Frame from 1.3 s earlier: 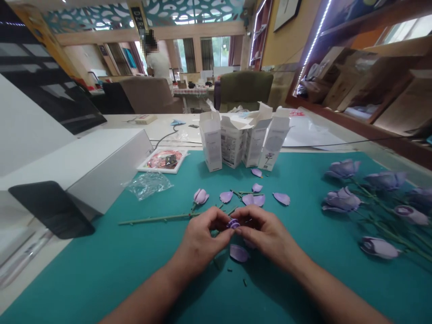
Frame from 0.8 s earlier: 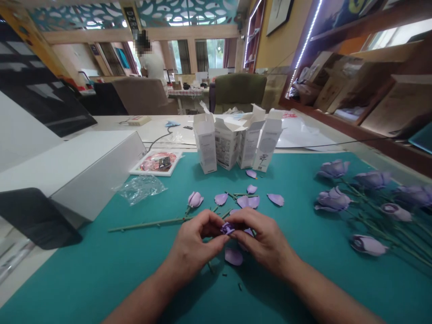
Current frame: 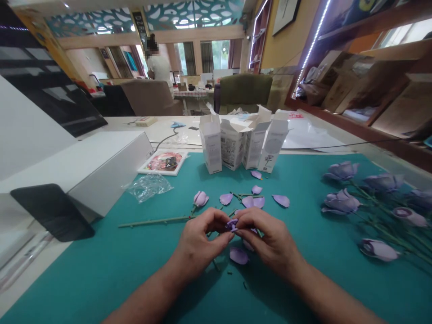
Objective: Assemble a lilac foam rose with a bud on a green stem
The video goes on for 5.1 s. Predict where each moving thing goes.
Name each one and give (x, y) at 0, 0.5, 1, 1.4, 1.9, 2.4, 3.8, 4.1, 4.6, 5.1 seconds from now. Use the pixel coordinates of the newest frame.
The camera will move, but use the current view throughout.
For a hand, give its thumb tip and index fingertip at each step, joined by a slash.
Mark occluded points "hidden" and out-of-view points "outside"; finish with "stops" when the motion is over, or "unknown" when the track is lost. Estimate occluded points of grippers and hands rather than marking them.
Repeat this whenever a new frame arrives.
small purple flower core: (232, 226) (232, 228) (234, 230) (243, 211) (243, 208) (243, 207) (230, 201) stops
long green stem with lilac bud: (174, 220) (174, 220) (174, 220) (174, 221) (174, 223) (174, 229) (169, 228) (169, 230) (169, 234) (168, 240)
left hand: (231, 234)/(231, 226) (231, 235)/(234, 231) (231, 232)/(227, 228) (194, 217)/(190, 213) (189, 222)/(188, 222) (201, 221)/(196, 215) (211, 212)/(210, 214) stops
right hand: (238, 229)/(237, 235) (237, 229)/(239, 237) (235, 236)/(224, 227) (240, 212)/(237, 209) (241, 210)/(237, 206) (241, 209)/(240, 205) (228, 204)/(233, 203) (226, 205)/(231, 204) (226, 206)/(230, 203) (226, 204)/(228, 200)

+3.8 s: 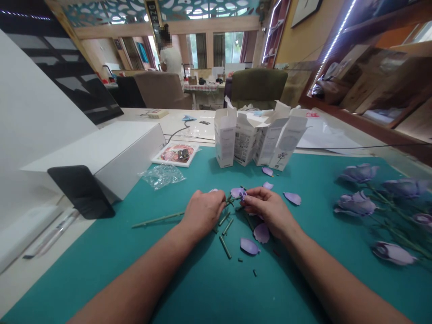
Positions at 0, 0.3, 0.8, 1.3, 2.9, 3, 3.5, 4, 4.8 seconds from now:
small purple flower core: (243, 193) (242, 194) (243, 193) (241, 193) (226, 195) (225, 195) (225, 196) stops
long green stem with lilac bud: (185, 213) (185, 215) (185, 219) (185, 224) (174, 207) stops
large lilac petal: (292, 198) (292, 198) (292, 198) (292, 198) (290, 198) (289, 202) (286, 214) (283, 227) (283, 227)
left hand: (224, 203)/(222, 205) (224, 203)/(221, 206) (224, 203)/(222, 207) (225, 203)/(222, 206) (208, 200)/(206, 203) (206, 199)/(205, 202) (206, 201)/(205, 204) stops
right hand: (242, 196)/(246, 196) (240, 196)/(244, 196) (240, 197)/(243, 196) (239, 195)/(240, 192) (291, 197)/(289, 198) (291, 200)/(288, 203) (258, 239)/(252, 220) (276, 194)/(264, 191) (271, 190)/(262, 185)

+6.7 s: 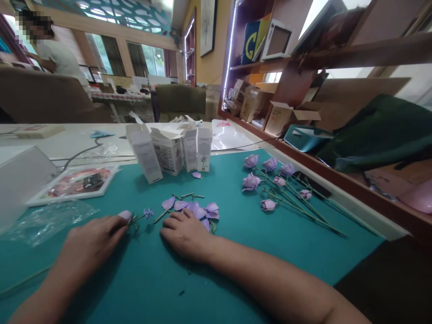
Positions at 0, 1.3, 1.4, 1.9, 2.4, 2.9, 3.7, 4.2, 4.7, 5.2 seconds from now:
small purple flower core: hidden (155, 220) (156, 222) (161, 228) stops
long green stem with lilac bud: hidden (75, 266) (77, 266) (83, 267) (83, 267) (83, 267) (83, 267) (83, 267) (83, 267) (91, 264)
crumpled clear plastic bag: (47, 221) (47, 221) (47, 221) (47, 221) (44, 232) (17, 233) (63, 223) stops
right hand: (166, 238)/(165, 236) (165, 267)/(166, 269) (170, 247)/(169, 251) (187, 206)/(188, 204) (202, 194)/(203, 194) (212, 189)/(211, 189) (207, 199)/(207, 200) (210, 193)/(210, 196) (207, 191)/(207, 193) (164, 229)/(160, 228)

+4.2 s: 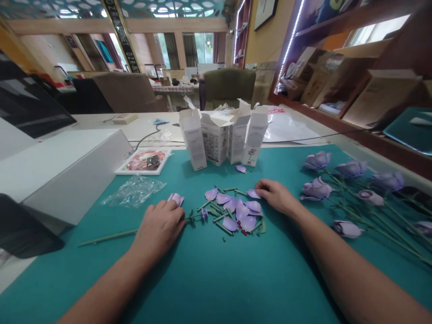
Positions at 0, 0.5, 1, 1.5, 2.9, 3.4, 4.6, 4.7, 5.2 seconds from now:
small purple flower core: (204, 214) (204, 214) (207, 219) (213, 216) (210, 218) hidden (193, 218) stops
long green stem with lilac bud: (143, 230) (143, 230) (149, 232) (152, 228) (155, 225) (154, 223) (137, 231) stops
left hand: (184, 219)/(180, 222) (160, 210)/(157, 215) (160, 230)/(159, 232) (160, 227)/(158, 230) (169, 216)/(172, 222) (166, 215)/(167, 225) (161, 217)/(158, 225) stops
right hand: (257, 191)/(257, 194) (255, 188)/(253, 190) (207, 218)/(204, 217) (216, 217)/(211, 218) (207, 224)/(190, 208) (203, 220)/(183, 205) (257, 196)/(254, 196) (255, 193)/(251, 191) (202, 210)/(204, 205)

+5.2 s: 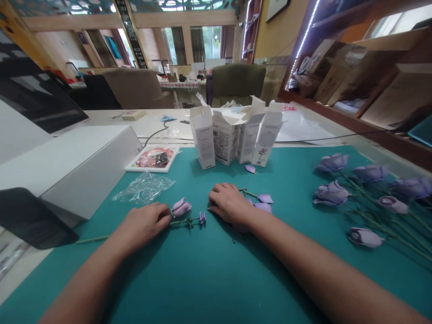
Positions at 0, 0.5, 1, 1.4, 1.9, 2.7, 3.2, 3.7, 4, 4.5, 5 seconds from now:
left hand: (171, 215)/(169, 223) (171, 213)/(168, 222) (169, 214)/(167, 222) (162, 210)/(161, 218) (172, 210)/(170, 218) (178, 224)/(179, 226) (177, 219)/(178, 225) unknown
right hand: (211, 209)/(212, 205) (269, 188)/(265, 189) (267, 197)/(268, 200) (268, 195)/(266, 196) (269, 194)/(267, 197) (249, 227)/(248, 197) (234, 264)/(225, 232) (274, 199)/(263, 196) (269, 217)/(259, 209) (233, 254)/(228, 215) (251, 178)/(247, 174)

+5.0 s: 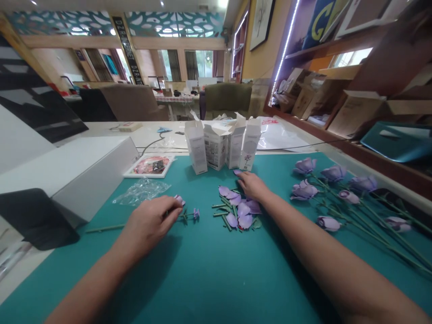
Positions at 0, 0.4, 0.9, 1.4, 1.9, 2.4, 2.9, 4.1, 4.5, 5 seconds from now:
large lilac petal: (232, 220) (232, 220) (232, 220) (232, 220) (232, 220) (232, 220) (232, 220) (231, 220) (227, 227) (222, 244)
small lilac petal: (238, 172) (236, 178) (240, 187) (244, 190) (249, 195) stops
left hand: (180, 207)/(180, 212) (174, 214)/(175, 218) (182, 222)/(175, 232) (187, 226)/(179, 236) stops
right hand: (238, 180)/(235, 177) (237, 183)/(233, 180) (248, 187)/(242, 185) (219, 192)/(215, 189) (227, 234)/(221, 228) (248, 188)/(243, 189) (248, 191)/(241, 191) (235, 230)/(236, 224) (230, 232)/(234, 238) (252, 190)/(252, 191)

